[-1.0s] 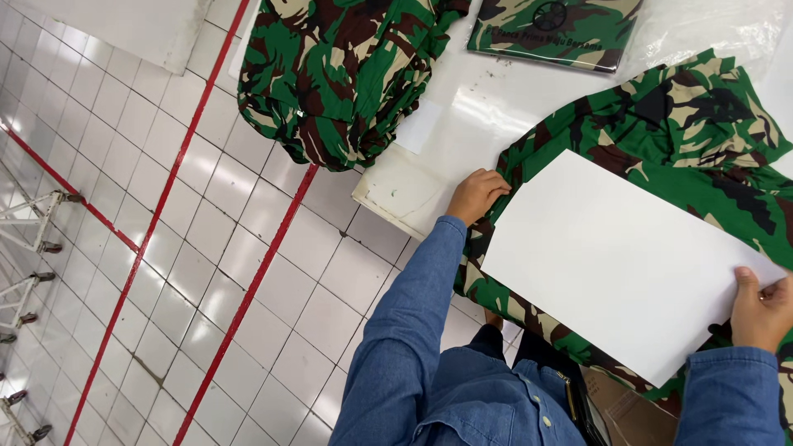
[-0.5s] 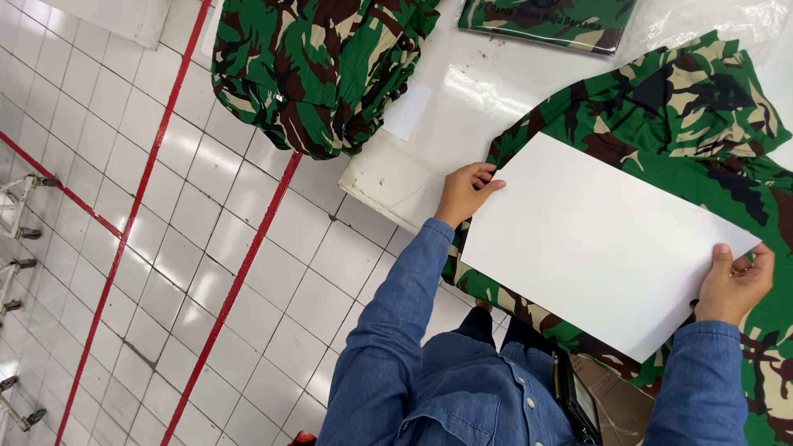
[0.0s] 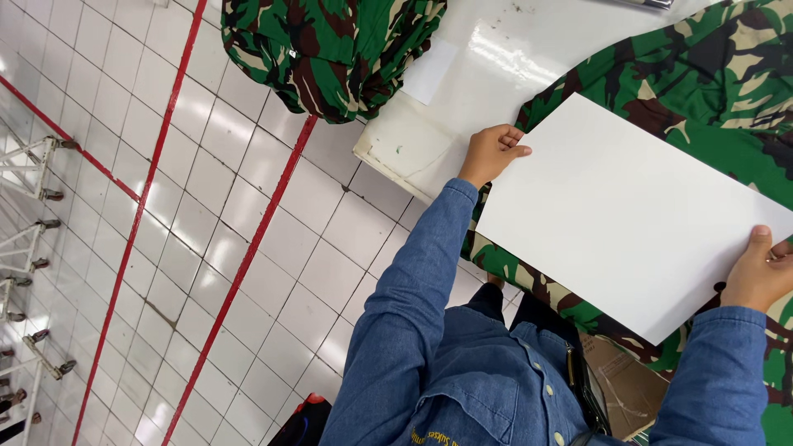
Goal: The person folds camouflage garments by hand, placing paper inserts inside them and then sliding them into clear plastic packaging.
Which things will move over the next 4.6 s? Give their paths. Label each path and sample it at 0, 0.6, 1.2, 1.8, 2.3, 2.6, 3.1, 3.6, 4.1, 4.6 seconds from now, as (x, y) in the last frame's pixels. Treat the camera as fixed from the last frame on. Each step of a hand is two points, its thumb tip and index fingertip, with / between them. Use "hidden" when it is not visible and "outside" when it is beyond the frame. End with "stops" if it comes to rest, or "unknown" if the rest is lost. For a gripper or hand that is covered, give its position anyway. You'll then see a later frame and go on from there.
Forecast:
white paper insert: (632, 216) (631, 218) (622, 230) (618, 219) stops
camouflage t-shirt: (719, 167) outside (785, 273) (738, 325) (711, 328) (713, 283) (730, 262) (736, 290) (683, 273) (728, 272)
left hand: (537, 152)/(528, 144) (585, 194)/(583, 148) (584, 197)/(584, 151) (581, 203)/(578, 202) (596, 179)/(585, 195) (583, 174)/(580, 188) (585, 179)/(580, 173) (557, 181)/(544, 182) (539, 188)/(532, 189) (558, 188)/(545, 186)
right hand: (773, 219)/(782, 245) outside (611, 276)/(613, 277) (536, 307)/(567, 311) (656, 298)/(624, 271) (585, 210)/(595, 184) (589, 192)/(595, 187) (654, 137)/(659, 136) outside outside

